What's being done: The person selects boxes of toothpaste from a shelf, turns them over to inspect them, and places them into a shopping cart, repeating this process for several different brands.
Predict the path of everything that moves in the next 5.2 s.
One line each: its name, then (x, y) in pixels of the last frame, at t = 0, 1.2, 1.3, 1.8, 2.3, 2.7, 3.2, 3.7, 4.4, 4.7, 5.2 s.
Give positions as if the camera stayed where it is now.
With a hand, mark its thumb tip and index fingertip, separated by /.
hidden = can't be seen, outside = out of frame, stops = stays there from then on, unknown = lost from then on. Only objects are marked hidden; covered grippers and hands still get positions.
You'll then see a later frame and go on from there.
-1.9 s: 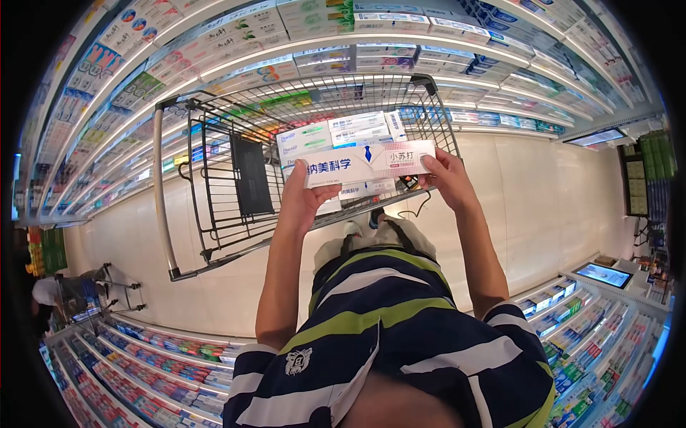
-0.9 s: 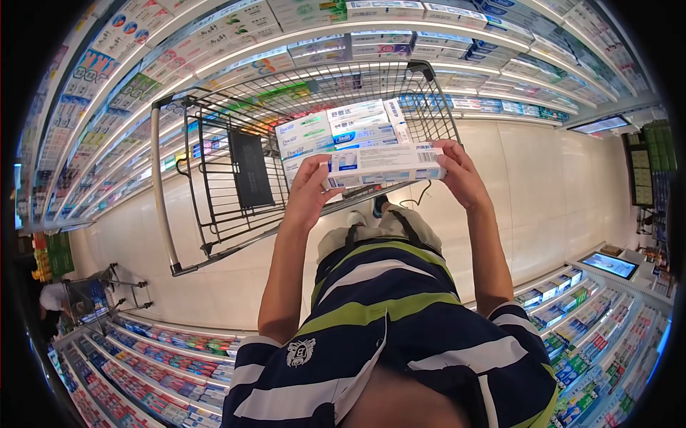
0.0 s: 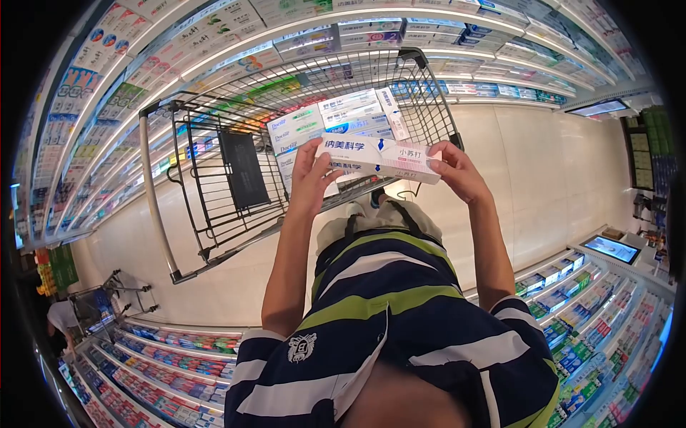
white and pink toothpaste box: (378, 157) (403, 104) (403, 104) (407, 108) (403, 117) stops
black and orange corded scanner: (399, 158) (399, 158) (399, 158) (399, 158) (399, 158) (395, 150) (399, 161) (401, 159) (405, 159) (403, 160) (422, 155)
left hand: (324, 153)/(322, 141) (334, 184)/(327, 170) (336, 185)/(328, 172) (337, 186)/(331, 174) (337, 190)/(329, 182) (342, 193)/(335, 182) (277, 238)/(267, 221) (269, 235)/(265, 225) (269, 235)/(265, 229) (271, 235)/(266, 236) (270, 235)/(265, 237)
right hand: (431, 165)/(429, 157) (403, 113)/(412, 106) (403, 111)/(410, 105) (407, 113)/(413, 109) (395, 129)/(400, 121) (394, 150)/(397, 139) (410, 162)/(414, 160) (412, 163)/(414, 161) (431, 156)/(434, 159) (426, 167)/(431, 169) (446, 158)/(448, 162)

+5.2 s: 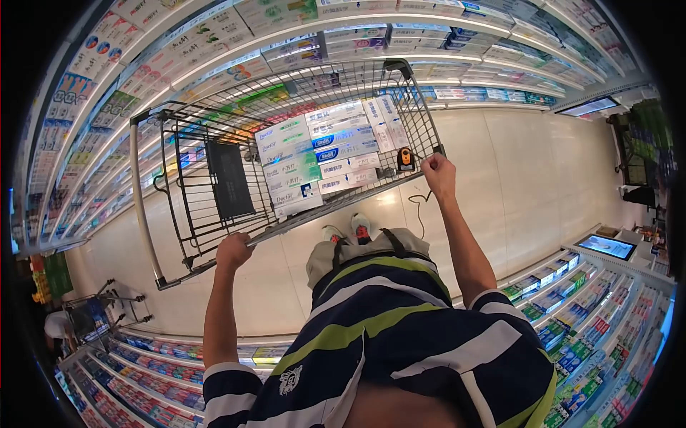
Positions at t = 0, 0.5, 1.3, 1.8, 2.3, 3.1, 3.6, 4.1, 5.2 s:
white and green toothpaste box: outside outside outside outside outside outside outside outside (349, 50)
wire shopping cart: (287, 163) (287, 163) (274, 167) (262, 165) (265, 165) (267, 166) (271, 164) (266, 171) (266, 171)
black and orange corded scanner: (405, 159) (387, 171) (372, 172) stops
left hand: (252, 242)/(248, 244) (250, 246)/(247, 246) (239, 251)/(238, 249) (225, 247)/(224, 246) (229, 246)/(227, 244) (271, 240)/(265, 221) (326, 217)/(319, 200) (325, 218)/(318, 202) (307, 160)/(294, 146)
right hand: (426, 160)/(428, 165) (391, 181)/(396, 181) (396, 180)/(399, 182) (385, 173)/(386, 172) (387, 172)/(387, 172) (392, 128)/(389, 123) outside outside (387, 52)/(388, 57)

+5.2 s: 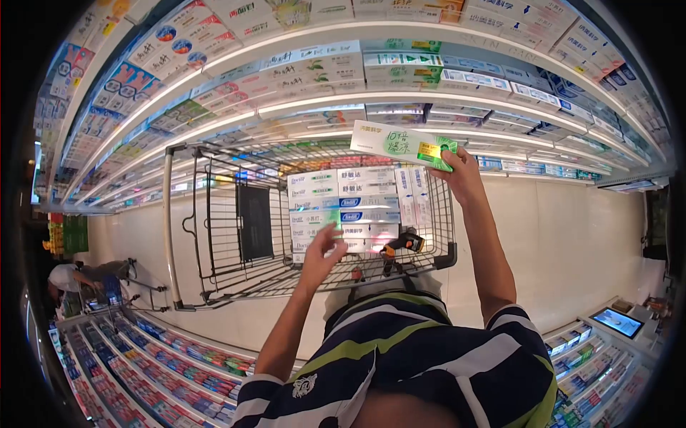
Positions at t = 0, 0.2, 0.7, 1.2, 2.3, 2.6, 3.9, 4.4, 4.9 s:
white and green toothpaste box: (404, 146) (363, 202) (322, 235) (315, 249) (297, 228) (288, 215) (315, 187) (309, 180) (309, 180)
left hand: (345, 246)/(334, 225) (305, 207)/(314, 192) (281, 229)/(295, 226) (265, 226)/(287, 227) (254, 216)/(263, 201) (245, 223)/(244, 185) (300, 273)/(296, 261) (299, 272)/(297, 267) (300, 274)/(298, 271)
right hand: (443, 150)/(443, 154) (410, 195)/(409, 193) (371, 233)/(374, 229) (382, 234)/(370, 230) (358, 221)/(359, 196) (349, 210)/(360, 179) (328, 189)/(332, 190) (322, 179)/(325, 184) (323, 187)/(330, 186)

